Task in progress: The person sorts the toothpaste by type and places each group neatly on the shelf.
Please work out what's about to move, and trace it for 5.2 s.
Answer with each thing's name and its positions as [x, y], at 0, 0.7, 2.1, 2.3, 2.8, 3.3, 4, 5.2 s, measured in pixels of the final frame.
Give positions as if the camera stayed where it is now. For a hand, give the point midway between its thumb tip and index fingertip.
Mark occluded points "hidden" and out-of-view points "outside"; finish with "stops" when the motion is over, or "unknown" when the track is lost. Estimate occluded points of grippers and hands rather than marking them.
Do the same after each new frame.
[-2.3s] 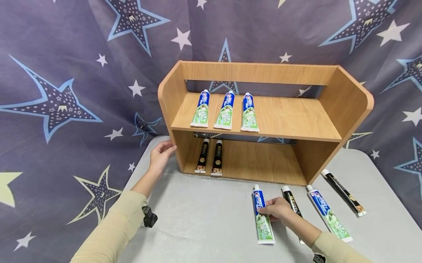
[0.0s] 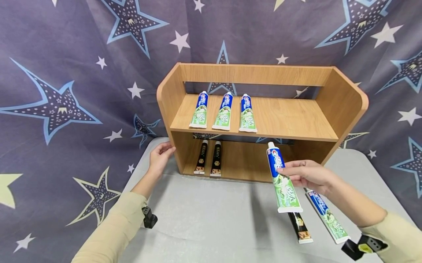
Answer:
blue and green toothpaste tube: [282, 178] [291, 155] [278, 116] [275, 112] [270, 113] stops
right hand: [274, 169] [284, 148] [272, 111] [269, 108] [273, 108] [269, 109] [269, 109] [281, 122]

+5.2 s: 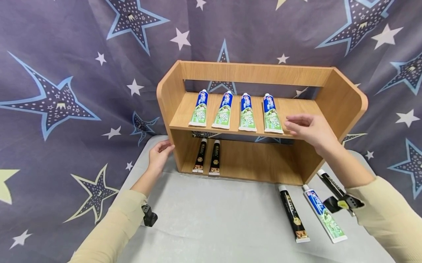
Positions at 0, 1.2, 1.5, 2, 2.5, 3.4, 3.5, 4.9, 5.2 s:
black toothpaste tube: [293, 213] [293, 213] [293, 213] [293, 213] [292, 213] [291, 213] [291, 213] [275, 197] [269, 193]
right hand: [281, 121] [288, 178] [289, 188] [287, 204] [286, 206] [284, 208] [284, 208] [269, 193] [263, 189]

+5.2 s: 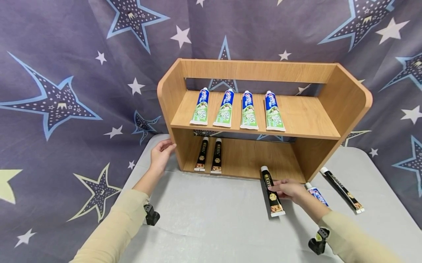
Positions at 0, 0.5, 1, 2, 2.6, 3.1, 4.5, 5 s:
black toothpaste tube: [272, 191] [262, 183] [250, 174] [238, 159] [235, 157] stops
right hand: [265, 187] [257, 179] [245, 171] [236, 156] [232, 155] unknown

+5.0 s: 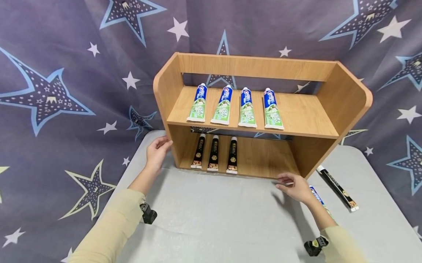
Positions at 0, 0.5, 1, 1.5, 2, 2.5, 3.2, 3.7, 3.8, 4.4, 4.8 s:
blue and green toothpaste tube: [324, 207] [324, 207] [324, 207] [324, 207] [322, 209] [321, 210] [321, 211] [313, 213] [313, 213] [306, 210] [306, 206]
right hand: [271, 181] [287, 184] [301, 187] [311, 195] [312, 199] [309, 200] [309, 201] [303, 204] [302, 204] [297, 202] [296, 197]

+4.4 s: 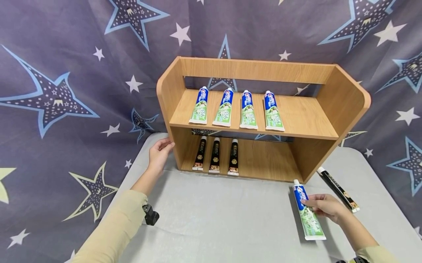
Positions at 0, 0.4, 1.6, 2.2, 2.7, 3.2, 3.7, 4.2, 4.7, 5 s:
blue and green toothpaste tube: [307, 210] [307, 206] hidden [319, 175] [319, 161] [315, 151] [310, 138] [306, 127] [301, 118] [299, 115]

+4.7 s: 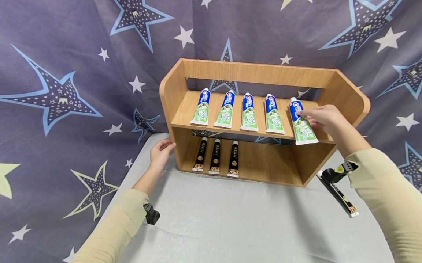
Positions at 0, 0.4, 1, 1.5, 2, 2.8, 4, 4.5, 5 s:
right hand: [297, 114] [298, 110] [296, 110] [300, 111] [303, 115] [313, 133] [327, 164] [330, 170] [333, 180]

